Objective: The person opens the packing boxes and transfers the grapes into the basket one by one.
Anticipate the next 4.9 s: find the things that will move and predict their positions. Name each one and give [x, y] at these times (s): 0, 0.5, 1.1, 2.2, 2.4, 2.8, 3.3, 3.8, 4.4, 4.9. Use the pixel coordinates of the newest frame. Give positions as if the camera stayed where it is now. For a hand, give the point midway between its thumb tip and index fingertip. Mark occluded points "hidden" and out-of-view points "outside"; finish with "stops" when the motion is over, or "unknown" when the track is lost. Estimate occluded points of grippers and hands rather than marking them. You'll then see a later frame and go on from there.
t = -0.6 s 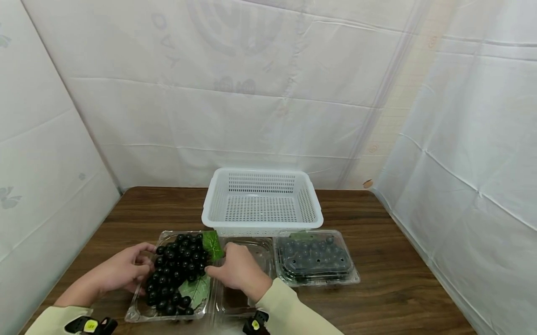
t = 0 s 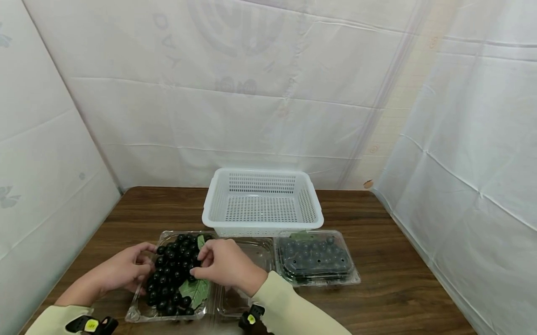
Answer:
right hand: [188, 270] [175, 270] [173, 265] [167, 278] [167, 278] [167, 278] [167, 277] [165, 276] stops

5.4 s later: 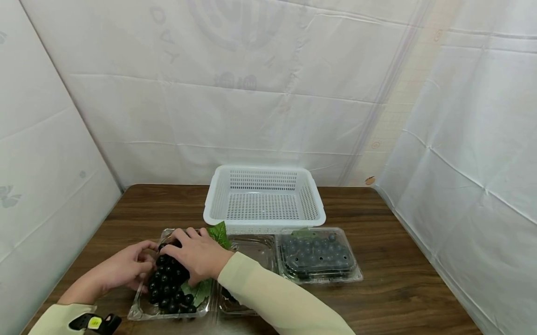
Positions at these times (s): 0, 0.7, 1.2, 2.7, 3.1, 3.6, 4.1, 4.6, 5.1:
bunch of dark grapes with green leaves: [178, 271] [178, 271] [177, 271] [177, 271] [176, 271] [175, 270] [176, 267] [177, 261] [174, 260]
right hand: [165, 272] [162, 271] [160, 271] [160, 272] [160, 269] [160, 266] [161, 261] [164, 254] [159, 252]

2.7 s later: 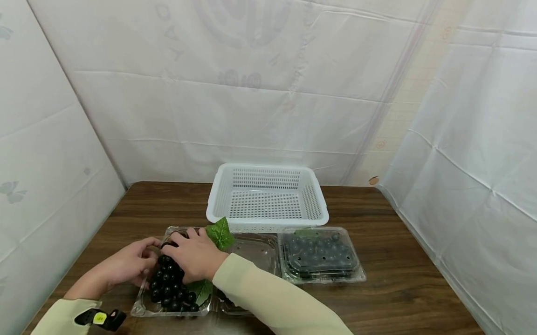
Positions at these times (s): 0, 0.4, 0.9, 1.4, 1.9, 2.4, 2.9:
bunch of dark grapes with green leaves: [180, 269] [178, 269] [178, 268] [179, 265] [180, 259] [176, 257] hidden
right hand: [163, 269] [162, 266] [162, 264] [163, 259] [167, 252] [162, 250] unknown

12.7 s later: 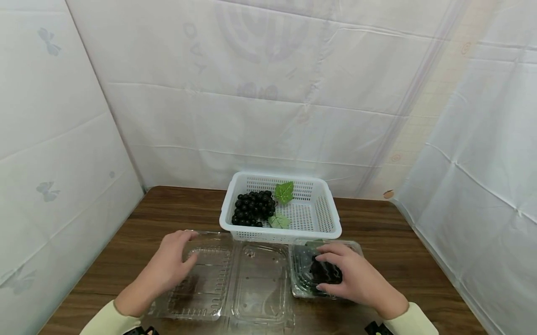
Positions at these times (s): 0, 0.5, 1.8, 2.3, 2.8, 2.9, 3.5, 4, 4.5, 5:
left hand: [191, 246] [228, 259] [278, 278] [282, 281] [285, 281] stops
right hand: [311, 274] [310, 281] [309, 283] [309, 283] [308, 283] [307, 283] [303, 283] stops

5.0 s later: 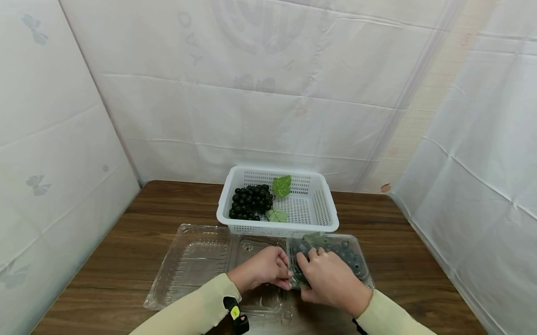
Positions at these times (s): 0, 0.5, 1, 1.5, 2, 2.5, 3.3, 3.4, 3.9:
right hand: [297, 276] [300, 278] [300, 278] [301, 279] [301, 276] [302, 277] [307, 277] [310, 276] [329, 277]

